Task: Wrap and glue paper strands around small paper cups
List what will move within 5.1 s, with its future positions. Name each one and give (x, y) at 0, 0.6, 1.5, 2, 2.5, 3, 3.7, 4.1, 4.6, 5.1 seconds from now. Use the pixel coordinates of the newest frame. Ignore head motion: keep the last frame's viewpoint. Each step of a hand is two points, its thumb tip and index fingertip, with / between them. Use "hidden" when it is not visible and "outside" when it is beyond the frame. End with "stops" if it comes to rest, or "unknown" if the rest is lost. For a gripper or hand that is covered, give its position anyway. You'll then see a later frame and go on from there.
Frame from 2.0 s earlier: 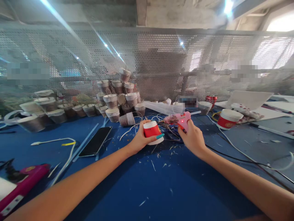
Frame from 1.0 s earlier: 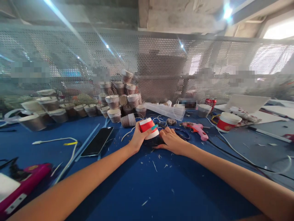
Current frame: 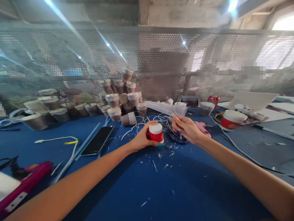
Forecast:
red and white paper cup: (156, 133) (158, 139) (156, 133) (157, 134) (157, 135) stops
thin brown paper strand: (169, 125) (165, 125) (165, 127) stops
left hand: (160, 145)/(158, 123) (161, 128)/(162, 130) (160, 141)/(153, 122) (160, 143)/(159, 123) (155, 139)/(160, 124) stops
right hand: (174, 115)/(178, 127) (169, 124)/(171, 132) (167, 129)/(170, 135) (165, 131)/(167, 137) stops

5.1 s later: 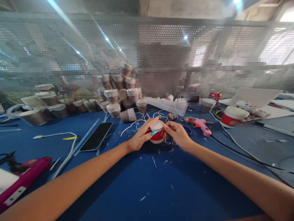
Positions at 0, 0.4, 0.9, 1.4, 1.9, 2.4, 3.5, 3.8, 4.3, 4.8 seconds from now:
red and white paper cup: (157, 133) (157, 133) (156, 133) (157, 132) (156, 133) (156, 133) (156, 131) (152, 127) stops
pink hot glue gun: (200, 124) (200, 124) (200, 124) (200, 124) (200, 124) (200, 124) (200, 124) (200, 124) (197, 120) (186, 115)
thin brown paper strand: (163, 124) (163, 124) (163, 124) (163, 124) (163, 124) (163, 124) (166, 124) (168, 134) stops
left hand: (153, 134)/(159, 119) (153, 133)/(159, 119) (153, 133)/(159, 120) (153, 133)/(159, 119) (152, 134)/(160, 120) (151, 132)/(159, 120) (159, 141)/(158, 116) (157, 136)/(152, 113) (157, 135)/(153, 120) (155, 132)/(151, 119)
right hand: (163, 125)/(165, 132) (164, 125)/(165, 131) (164, 125)/(165, 131) (164, 123)/(166, 130) (163, 123)/(165, 130) (164, 123)/(166, 130) (168, 119)/(168, 127) (181, 120)/(186, 116) (193, 121)/(200, 120) (175, 125)/(183, 127)

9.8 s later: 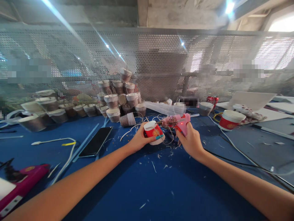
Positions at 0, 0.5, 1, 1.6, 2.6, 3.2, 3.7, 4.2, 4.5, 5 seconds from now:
red and white paper cup: (153, 133) (154, 133) (153, 133) (156, 135) (154, 135) (156, 136) (156, 138) (157, 138) (158, 139) (159, 141)
pink hot glue gun: (180, 121) (181, 120) (180, 120) (185, 119) (194, 127) stops
thin brown paper strand: (170, 139) (170, 138) (170, 138) (170, 134) (164, 137) (166, 133) (167, 128) stops
left hand: (157, 138)/(153, 124) (157, 138)/(152, 125) (157, 139)/(153, 125) (159, 144)/(156, 126) (161, 144)/(156, 128) (159, 145)/(157, 128) (158, 146)/(158, 129) (158, 147)/(159, 130) (158, 148)/(159, 129) (158, 152)/(161, 131)
right hand: (177, 130)/(184, 131) (178, 130)/(184, 130) (178, 129)/(184, 131) (181, 126)/(187, 126) (162, 142)/(165, 140) (168, 136)/(172, 143) (173, 130)/(177, 139) (171, 129)/(174, 138) stops

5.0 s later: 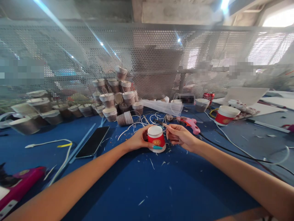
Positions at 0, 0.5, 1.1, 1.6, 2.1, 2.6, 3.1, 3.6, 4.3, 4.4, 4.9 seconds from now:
red and white paper cup: (156, 138) (157, 139) (157, 140) (157, 137) (151, 129) (150, 128) (150, 129) (150, 129) (148, 130) stops
thin brown paper strand: (164, 126) (164, 127) (163, 127) (164, 124) (166, 125) (162, 129) (163, 131) (163, 131) (165, 127) stops
left hand: (155, 149)/(158, 129) (155, 150)/(160, 129) (155, 151)/(161, 130) (157, 148)/(160, 128) (155, 137)/(152, 122) (156, 134)/(149, 121) (156, 135)/(149, 122) (156, 134)/(149, 122) (151, 132)/(146, 119) (152, 134)/(145, 119) (154, 137)/(149, 122)
right hand: (167, 127)/(170, 134) (166, 127)/(169, 135) (165, 128)/(168, 135) (166, 122)/(168, 131) (181, 121)/(176, 116) (179, 126)/(172, 133) (177, 127)/(170, 137) (176, 129)/(168, 138) (181, 117)/(186, 119) (179, 118)/(185, 120) (173, 124)/(173, 121)

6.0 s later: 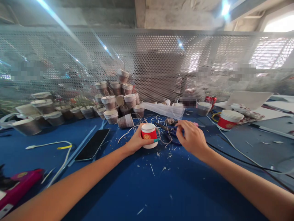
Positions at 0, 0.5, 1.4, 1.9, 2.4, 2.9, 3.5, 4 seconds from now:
pink hot glue gun: (194, 125) (191, 126) (195, 109) (174, 122) stops
right hand: (179, 130)/(177, 126) (189, 131)/(201, 127) (192, 118)/(194, 116) (172, 131)/(180, 131) (171, 132)/(179, 132) (171, 132)/(178, 132) (172, 132)/(180, 132) (173, 131)/(181, 132)

